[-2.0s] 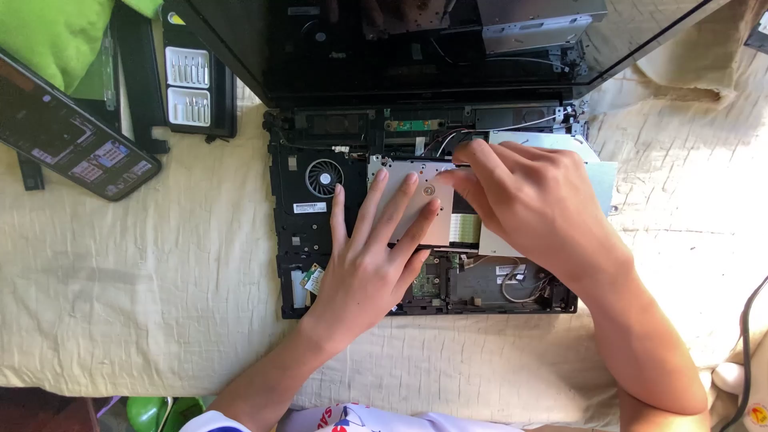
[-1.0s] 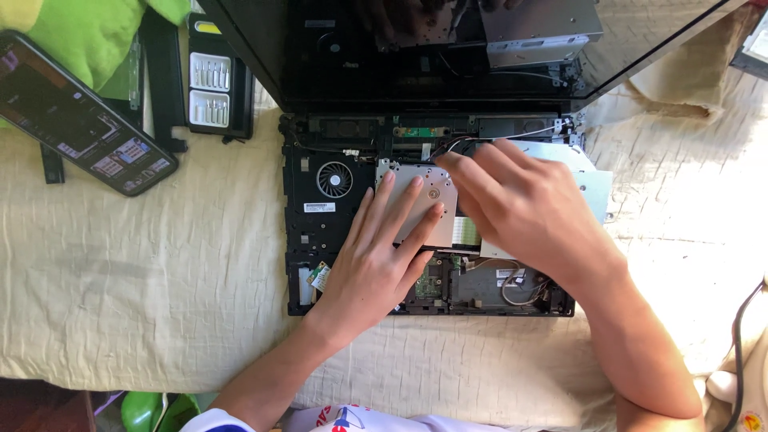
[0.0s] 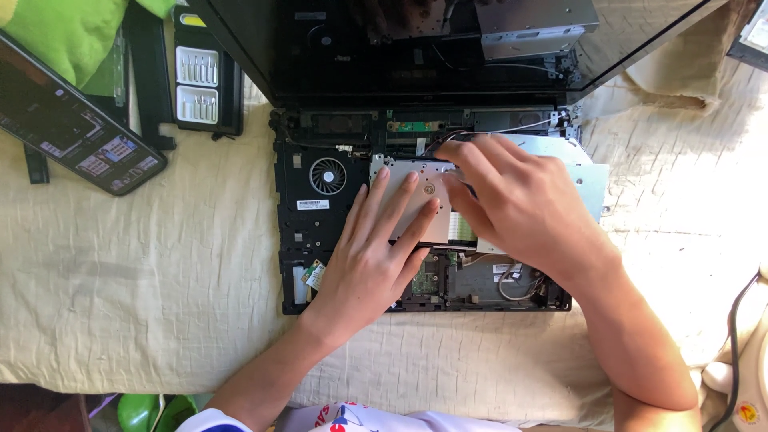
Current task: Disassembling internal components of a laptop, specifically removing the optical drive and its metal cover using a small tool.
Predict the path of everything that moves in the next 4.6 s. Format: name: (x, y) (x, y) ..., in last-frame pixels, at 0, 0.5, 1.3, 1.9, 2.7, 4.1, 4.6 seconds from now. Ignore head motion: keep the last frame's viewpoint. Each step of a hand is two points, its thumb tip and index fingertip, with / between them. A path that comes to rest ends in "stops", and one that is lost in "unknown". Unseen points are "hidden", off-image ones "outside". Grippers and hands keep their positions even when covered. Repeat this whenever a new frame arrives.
small white screwdriver: (454, 172) (457, 169) (553, 133) (586, 89) (437, 241) hidden hidden
left hand: (426, 244)/(439, 199) (427, 245)/(439, 200) (428, 245)/(442, 201) (428, 246)/(438, 203) (399, 226)/(385, 173) (399, 224)/(370, 168) (389, 223)/(371, 167)
right hand: (443, 177)/(448, 159) (455, 176)/(449, 162) (566, 98)/(530, 129) (564, 69)/(575, 100) (410, 246)/(431, 244) (409, 249)/(435, 248) (411, 252)/(398, 229)

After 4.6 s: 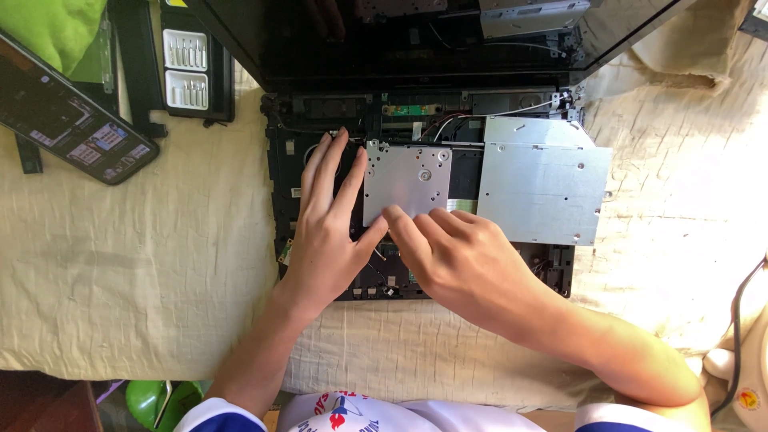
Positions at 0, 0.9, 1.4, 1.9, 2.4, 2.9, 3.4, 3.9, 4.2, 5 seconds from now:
right hand: (407, 235)/(393, 211) (420, 229)/(393, 219) (400, 237)/(404, 218) (419, 243)/(401, 234) (428, 237)/(395, 227) (414, 229)/(385, 227) (424, 238)/(398, 225) (423, 234)/(400, 223) (434, 238)/(427, 230) (422, 244)/(426, 231)

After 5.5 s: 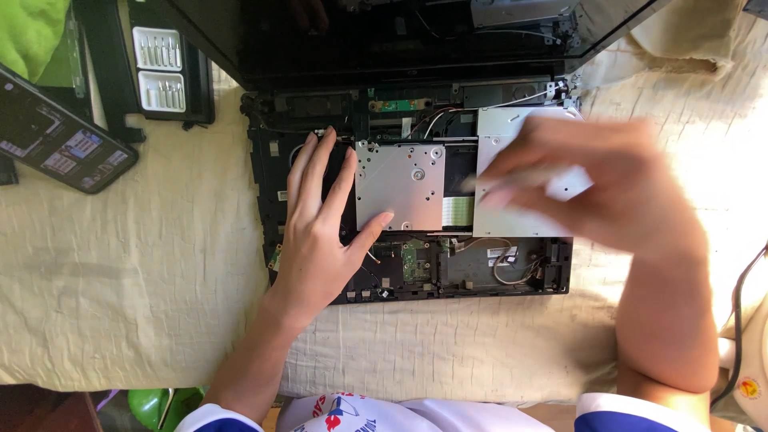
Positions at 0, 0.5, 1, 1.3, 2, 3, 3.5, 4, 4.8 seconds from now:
small white screwdriver: (518, 180) (587, 71) (611, 83) (579, 111) (489, 140) (499, 131) (499, 132) (497, 145) (420, 193)
perforated metal cover plate: (400, 186) (400, 186) (400, 186) (400, 186) (400, 186) (400, 186) (400, 186) (404, 193) (354, 207)
left hand: (386, 207)/(355, 149) (385, 207)/(356, 149) (413, 237)/(371, 147) (408, 232)/(373, 148) (402, 233)/(355, 143) (402, 231)/(368, 151) (400, 226)/(369, 152) (408, 238)/(371, 153) (383, 212)/(353, 149)
right hand: (493, 204)/(480, 182) (543, 72)/(558, 71) (560, 79)/(582, 82) (538, 103)/(555, 115) (470, 143)/(470, 149) (475, 126)/(486, 144) (472, 125)/(488, 146) (469, 139)/(484, 158) (423, 210)/(402, 191)

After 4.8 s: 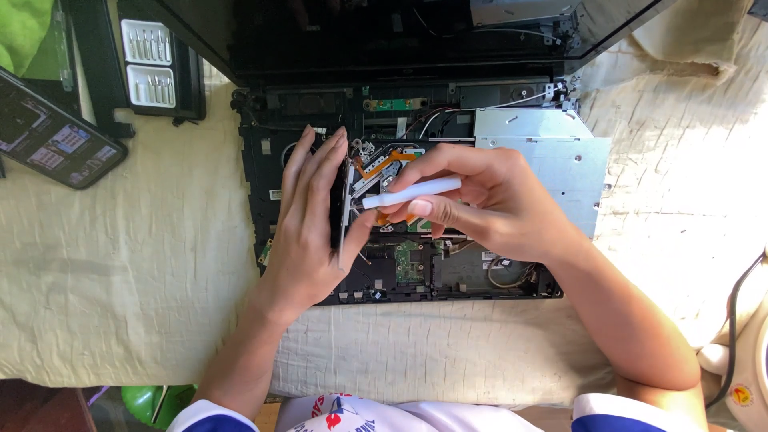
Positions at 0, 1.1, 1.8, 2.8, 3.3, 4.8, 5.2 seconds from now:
small white screwdriver: (410, 192) (457, 157) (441, 171) (479, 162) (481, 162) (476, 162) (486, 165)
perforated metal cover plate: (346, 204) (289, 178) stops
left hand: (374, 210)/(343, 146) (250, 226)/(148, 162) (394, 232)/(392, 196) (398, 229)/(396, 189) (397, 233)/(398, 188) (390, 235)/(397, 193) (400, 239)/(401, 188)
right hand: (412, 209)/(392, 190) (430, 162)/(443, 165) (414, 176)/(420, 177) (454, 157)/(465, 163) (456, 158)/(470, 164) (452, 159)/(462, 162) (457, 156)/(475, 170)

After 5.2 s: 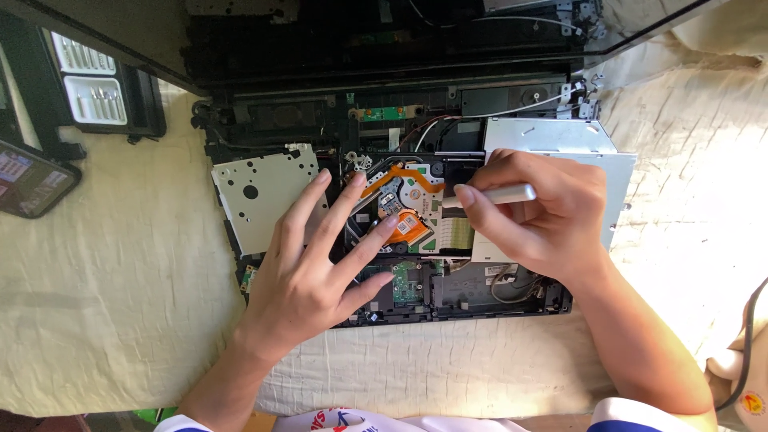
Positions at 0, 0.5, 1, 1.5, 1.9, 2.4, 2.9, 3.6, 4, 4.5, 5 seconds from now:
perforated metal cover plate: (270, 199) (270, 199) (270, 199) (270, 199) (270, 199) (270, 199) (270, 199) (270, 199) (270, 199) (270, 199) (248, 197)
left hand: (396, 268)/(396, 217) (394, 264)/(397, 217) (395, 265)/(397, 216) (393, 265)/(396, 215) (393, 265)/(395, 215) (383, 257)/(378, 210) (393, 259)/(389, 203) (390, 258)/(389, 199) (392, 259)/(389, 205) (375, 263)/(359, 201) (342, 245)/(343, 215)
right hand: (458, 184)/(480, 200) (466, 173)/(484, 185) (467, 174)/(484, 188) (462, 177)/(481, 189) stops

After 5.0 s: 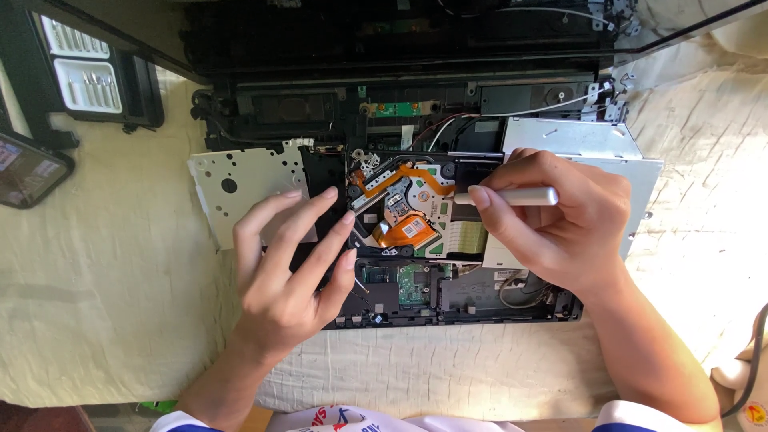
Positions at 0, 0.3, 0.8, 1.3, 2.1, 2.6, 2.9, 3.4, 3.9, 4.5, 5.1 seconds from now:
small white screwdriver: (509, 197) (508, 197) (511, 196) (514, 197) (506, 193) (521, 195) (552, 205) (594, 336) (648, 320) (570, 222) (582, 166)
perforated metal cover plate: (250, 196) (250, 198) (250, 198) (250, 198) (260, 194) (167, 247) (359, 281) (442, 247) (474, 243) (454, 247) (399, 204)
silver optical drive: (494, 204) (494, 204) (494, 204) (494, 204) (493, 214) (497, 238) (510, 276) (541, 401) stops
left hand: (349, 250)/(350, 217) (358, 251)/(354, 217) (359, 245)/(361, 217) (311, 257)/(326, 225) (237, 195)/(207, 201) (129, 270)/(121, 257) (306, 383)/(331, 369) (510, 371)/(526, 344) (542, 357)/(568, 328) (405, 263)/(418, 205) (358, 196)/(359, 175)
right hand: (473, 188)/(493, 195) (474, 186)/(491, 195) (477, 187)/(494, 193) (479, 187)/(497, 199) (473, 183)/(496, 201) (490, 184)/(500, 202) (533, 194)/(530, 203) (541, 350)/(532, 334) (584, 340)/(568, 327) (534, 234)/(539, 254) (453, 289)/(487, 174)

